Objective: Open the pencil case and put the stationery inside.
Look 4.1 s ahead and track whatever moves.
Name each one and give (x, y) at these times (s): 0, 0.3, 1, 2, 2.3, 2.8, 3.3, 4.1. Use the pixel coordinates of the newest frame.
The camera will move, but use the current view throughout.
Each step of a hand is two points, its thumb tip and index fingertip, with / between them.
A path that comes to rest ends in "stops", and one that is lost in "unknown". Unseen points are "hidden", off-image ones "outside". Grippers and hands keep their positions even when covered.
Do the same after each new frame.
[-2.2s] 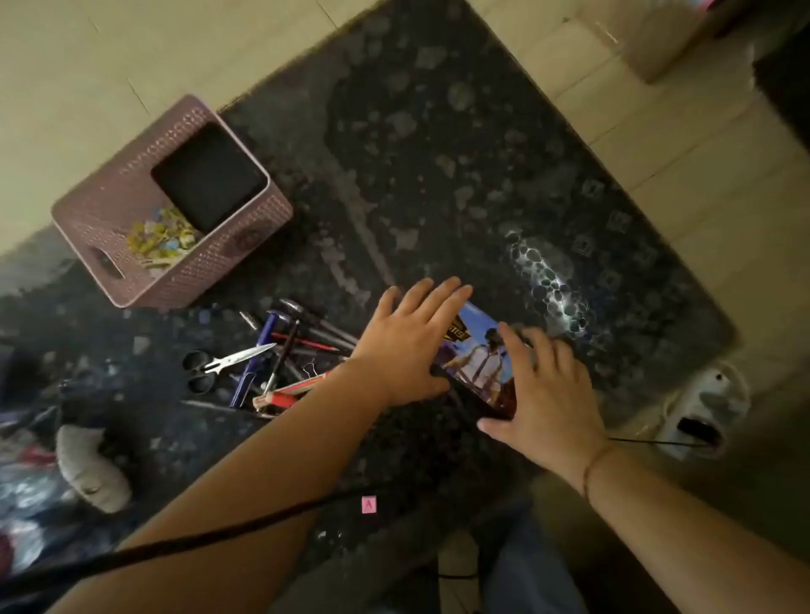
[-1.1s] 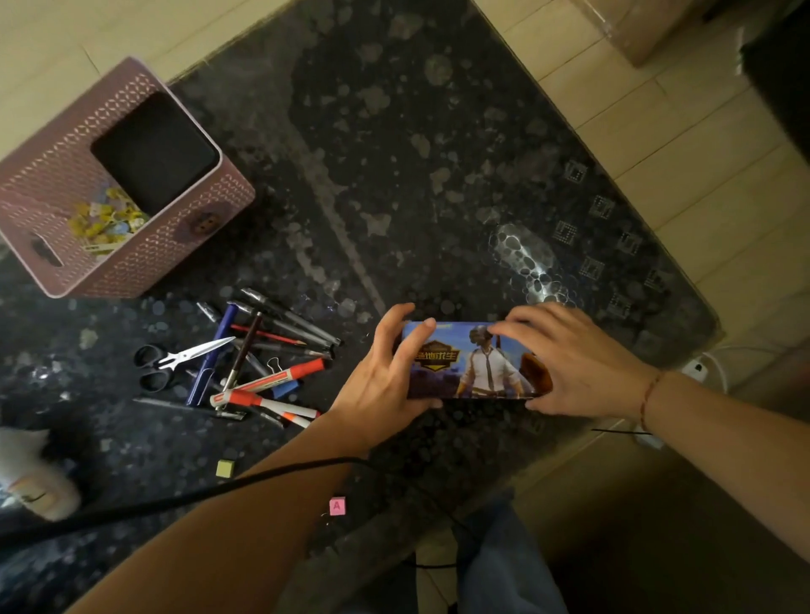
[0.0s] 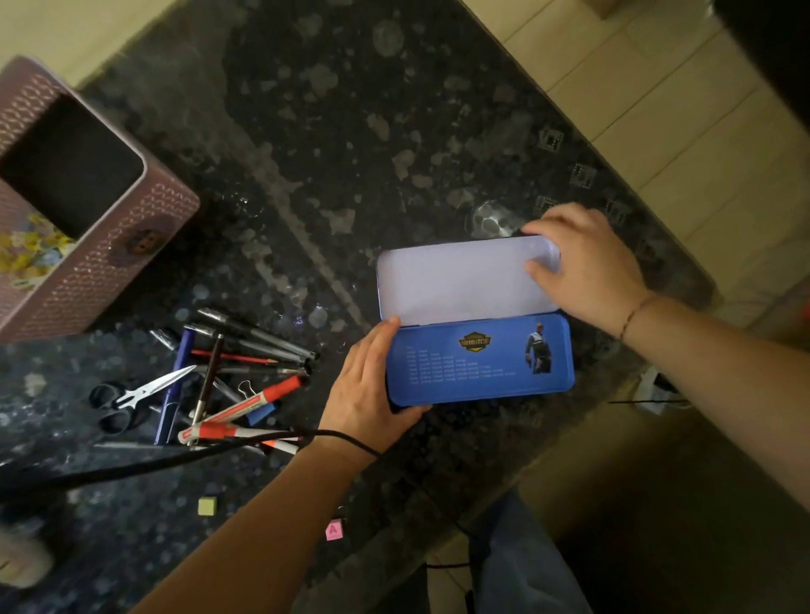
blue tin pencil case: (477, 327) (472, 325) (474, 325) (480, 320) (484, 324) (481, 361) (469, 346) (469, 346)
blue inner tray: (481, 360) (481, 360) (475, 361) (438, 191) (447, 221) (462, 222) stops
large red whiteboard marker: (248, 405) (248, 405) (248, 405) (248, 405) (248, 405) (248, 405) (229, 413) (511, 435)
slim white marker with red cap: (247, 433) (247, 433) (247, 433) (247, 433) (247, 433) (247, 433) (246, 462) (248, 508)
left hand: (427, 400)/(395, 318) (431, 402)/(395, 320) (430, 401)/(390, 320) (430, 399)/(390, 315) (432, 401)/(397, 322) (420, 452)/(397, 370) (258, 490)/(262, 455) (452, 538)/(430, 489)
right hand: (529, 262)/(529, 228) (462, 419)/(460, 329) (499, 393)/(470, 331) (430, 173)/(423, 153) (446, 206)/(444, 181) (409, 300)/(418, 242) (263, 421)/(246, 400) (527, 460)/(533, 476)

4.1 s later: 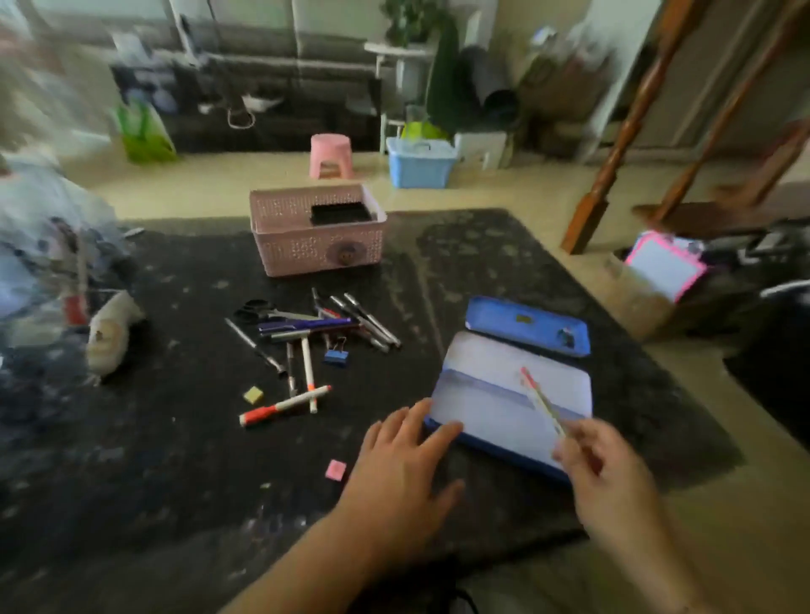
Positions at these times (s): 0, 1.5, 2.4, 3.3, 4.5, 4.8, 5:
large red whiteboard marker: (544, 404) (488, 392) hidden (504, 399) stops
dark blue pen: (304, 325) (305, 330) (537, 387) (485, 446) (499, 451) stops
black-handled scissors: (272, 314) (272, 314) (272, 314) (272, 314) (447, 338) (514, 409) (501, 400)
left hand: (465, 477)/(465, 412) (284, 337)/(287, 315) (532, 401)/(534, 338) (471, 432)/(476, 412) (440, 351)/(444, 345) (508, 410)/(521, 402) (500, 402)/(500, 378)
right hand: (554, 435)/(558, 440) (484, 393)/(490, 386) (515, 368)/(527, 368) unknown

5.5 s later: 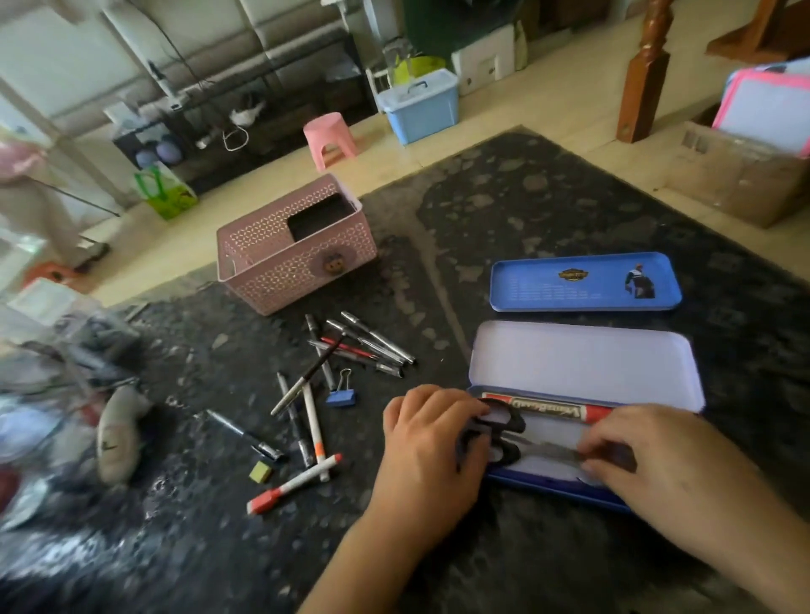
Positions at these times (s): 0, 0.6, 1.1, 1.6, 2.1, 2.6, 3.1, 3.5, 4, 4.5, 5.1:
large red whiteboard marker: (552, 408) (552, 408) (576, 413) (573, 410) (574, 408) (574, 409) (594, 413) stops
blue binder clip: (340, 395) (340, 395) (340, 395) (340, 395) (340, 395) (365, 430) (426, 412) (729, 474) (690, 448) stops
dark brown pen with metal tip: (309, 375) (309, 375) (309, 375) (309, 375) (326, 393) (343, 412) (326, 413) stops
left hand: (483, 438)/(488, 410) (500, 441)/(498, 415) (465, 410)/(460, 392) (322, 373)/(314, 364) (333, 355)/(333, 337) (356, 421)/(353, 379) (445, 431)/(426, 397) (765, 499)/(735, 436) (650, 456)/(644, 420) unknown
right hand: (561, 464)/(571, 463) (582, 421)/(583, 404) (608, 468)/(608, 454) (580, 416)/(575, 385) (589, 431)/(592, 406) (581, 424)/(584, 416) (706, 335)/(699, 319) (751, 323)/(745, 314) (682, 377)/(707, 376) unknown

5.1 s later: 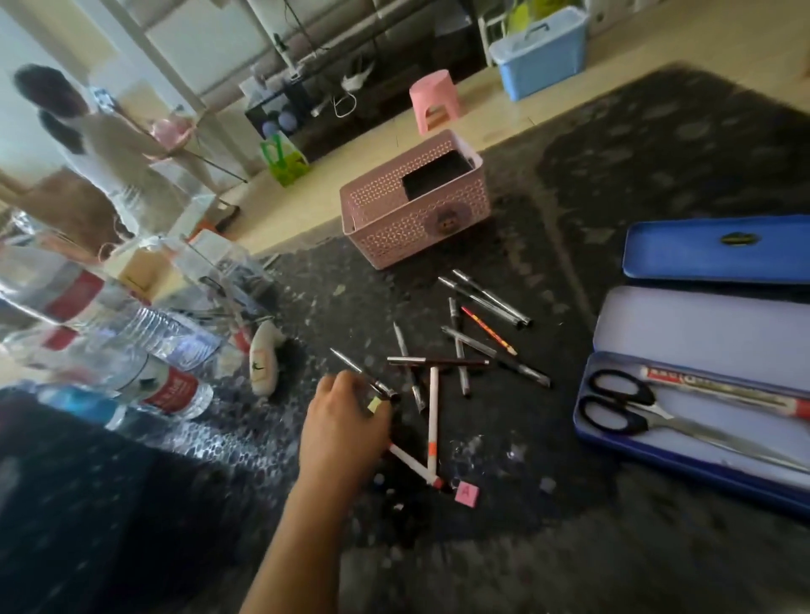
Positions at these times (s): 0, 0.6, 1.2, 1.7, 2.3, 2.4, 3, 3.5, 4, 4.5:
small yellow eraser: hidden hidden (791, 408) hidden hidden hidden outside hidden hidden hidden
slim white marker with red cap: (410, 463) (410, 463) (410, 463) (402, 477) (773, 453) (774, 458) (735, 457) stops
dark brown pen with metal tip: (438, 362) (438, 362) (438, 362) (438, 362) (438, 362) (438, 362) (438, 362) (438, 362) (438, 362) (467, 379)

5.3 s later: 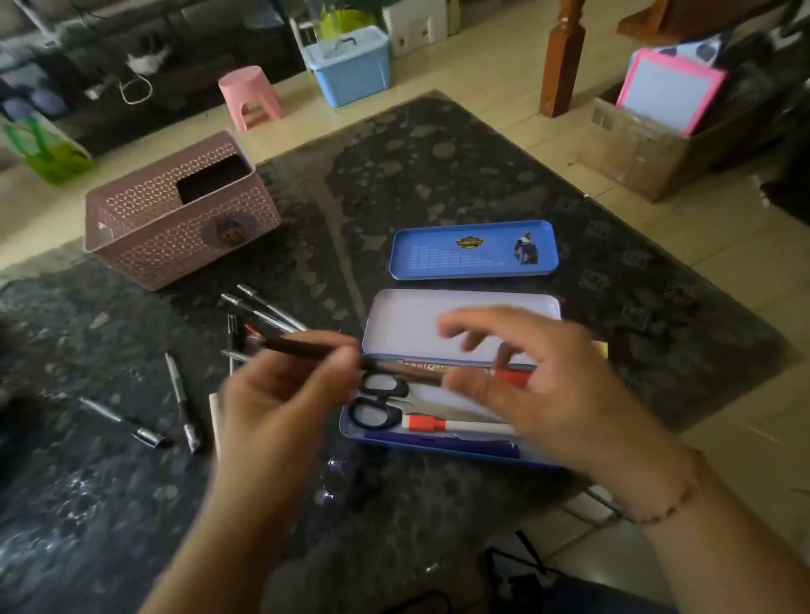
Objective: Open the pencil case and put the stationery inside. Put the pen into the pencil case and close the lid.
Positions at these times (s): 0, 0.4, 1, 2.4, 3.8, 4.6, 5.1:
blue inner tray: (472, 249) (472, 249) (472, 249) (479, 254) (423, 411) (433, 412) (433, 412)
dark brown pen with metal tip: (361, 361) (477, 383) (475, 402) (475, 402) hidden hidden hidden
black gel pen: (267, 370) (267, 370) (267, 370) (267, 370) (267, 370) (277, 353) (441, 384)
black gel pen: (233, 344) (233, 344) (233, 344) (233, 344) (233, 344) (223, 358) (214, 346)
left hand: (357, 366)/(357, 360) (380, 376)/(372, 344) (354, 388)/(367, 365) (365, 407)/(376, 376) (350, 424)/(345, 367) (228, 384)/(222, 380) (165, 347)/(170, 348)
right hand: (439, 371)/(430, 324) (466, 390)/(479, 377) (492, 351)/(496, 348) (519, 293)/(499, 218) (452, 440)/(454, 359) (289, 368)/(303, 366) (481, 398)/(468, 396)

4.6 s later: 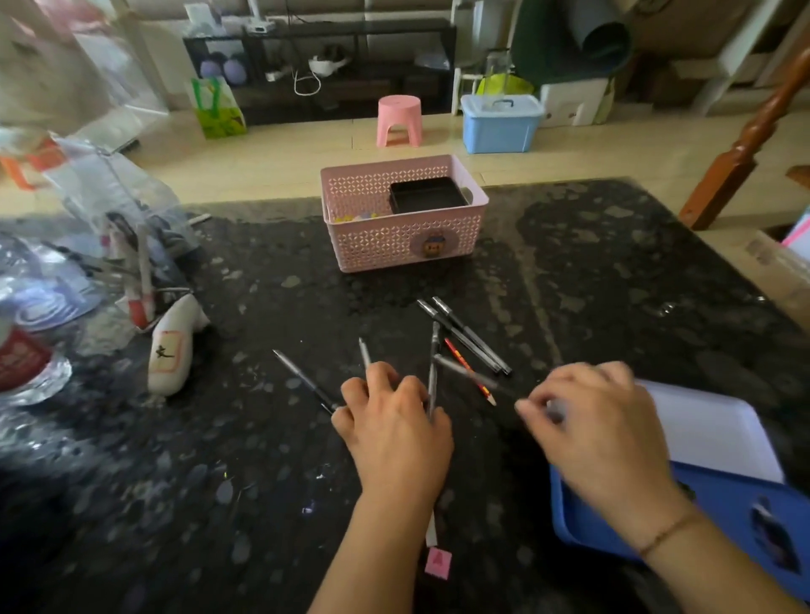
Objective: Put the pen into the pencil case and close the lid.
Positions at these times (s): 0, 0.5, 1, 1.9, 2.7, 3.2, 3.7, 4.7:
black gel pen: (494, 384) (673, 485) (644, 470) (604, 462) stops
black gel pen: (434, 367) (495, 367) (606, 468) (674, 504) (646, 472) (694, 483) stops
clear pen with black cap: (472, 334) (472, 334) (472, 334) (472, 334) (472, 334) (490, 337) (696, 386) (693, 499)
clear pen with black cap: (458, 335) (458, 335) (458, 335) (458, 335) (458, 335) (480, 344) (676, 383) (637, 417)
left hand: (442, 397)/(427, 388) (451, 350)/(473, 356) (570, 468)/(561, 454) (607, 465)/(611, 438) (562, 416)/(582, 402) (462, 330)/(461, 325) (706, 415)/(744, 407) (645, 434)/(644, 426)
right hand: (521, 408)/(532, 410) (743, 524)/(741, 518) (703, 464)/(721, 466) (663, 518)/(658, 499) (645, 471)/(635, 463) (708, 454)/(693, 438) (771, 473)/(725, 410) (711, 495)/(718, 496)

